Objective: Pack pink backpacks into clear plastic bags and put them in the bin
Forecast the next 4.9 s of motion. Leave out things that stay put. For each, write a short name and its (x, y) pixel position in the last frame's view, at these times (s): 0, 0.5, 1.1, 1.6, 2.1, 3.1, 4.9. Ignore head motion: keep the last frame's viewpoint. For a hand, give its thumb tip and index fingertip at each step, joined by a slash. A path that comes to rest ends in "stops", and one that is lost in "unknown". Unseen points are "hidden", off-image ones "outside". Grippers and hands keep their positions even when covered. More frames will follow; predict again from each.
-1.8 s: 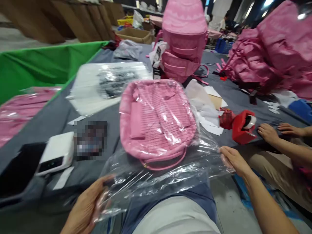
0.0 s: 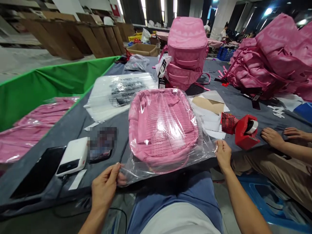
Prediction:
pink backpack in clear plastic bag: (163, 129) (162, 128) (164, 126) (163, 125) (156, 125) (160, 126) hidden
left hand: (119, 163)/(119, 164) (172, 160)/(166, 154) (168, 156)/(168, 159) (170, 151)/(162, 161) (168, 154)/(164, 157) (168, 149)/(163, 158) unknown
right hand: (219, 138)/(215, 144) (222, 139)/(217, 144) (226, 142)/(220, 146) (224, 140)/(224, 144) (254, 130)/(255, 139) (180, 158)/(191, 153) (255, 137)/(255, 141)

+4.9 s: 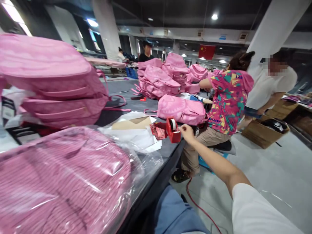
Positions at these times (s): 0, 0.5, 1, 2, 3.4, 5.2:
pink backpack with hang tag: (49, 67) (49, 67) (49, 67) (49, 67) (49, 67) (91, 122)
right hand: (176, 129)/(178, 132) (176, 128)/(177, 131) (161, 138)/(170, 144) outside unknown

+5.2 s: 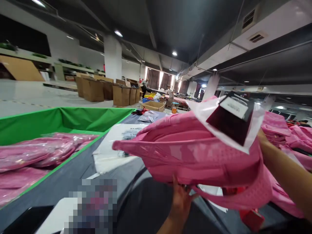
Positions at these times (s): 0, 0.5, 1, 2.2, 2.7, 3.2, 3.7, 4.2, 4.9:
pink backpack with hang tag: (195, 153) (174, 200) (180, 209) (178, 211) (174, 215) (172, 215) (174, 198) (176, 196) (187, 201)
left hand: (173, 177)/(185, 173) (148, 166)/(143, 156) (158, 141)/(155, 144) unknown

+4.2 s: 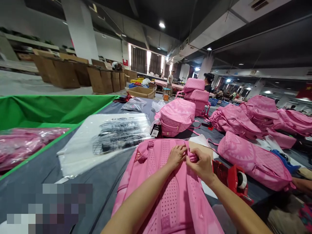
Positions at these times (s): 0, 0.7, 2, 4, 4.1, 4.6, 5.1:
pink backpack with hang tag: (166, 195) (176, 206) (163, 192) (151, 203) (151, 201) (151, 199) (146, 188)
left hand: (186, 156)/(189, 151) (194, 152)/(194, 147) (153, 149)/(146, 143) (158, 164)/(153, 151) (156, 164)/(151, 151) (157, 162)/(152, 150) (155, 157)/(149, 147)
right hand: (186, 160)/(188, 161) (193, 149)/(200, 152) (170, 147)/(171, 140) (165, 151)/(162, 146) (164, 153)/(162, 148) (159, 149)/(161, 144) (145, 143)/(147, 142)

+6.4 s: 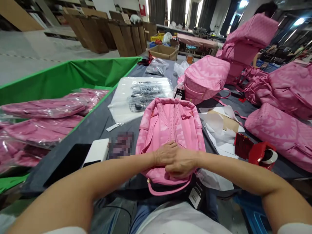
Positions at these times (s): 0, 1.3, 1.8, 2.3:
pink backpack with hang tag: (171, 143) (170, 158) (165, 136) (169, 155)
left hand: (178, 158)/(177, 156) (179, 166)/(174, 159) unknown
right hand: (169, 172)/(167, 169) (172, 130)/(173, 122) (169, 130)/(171, 125) (172, 134)/(170, 127)

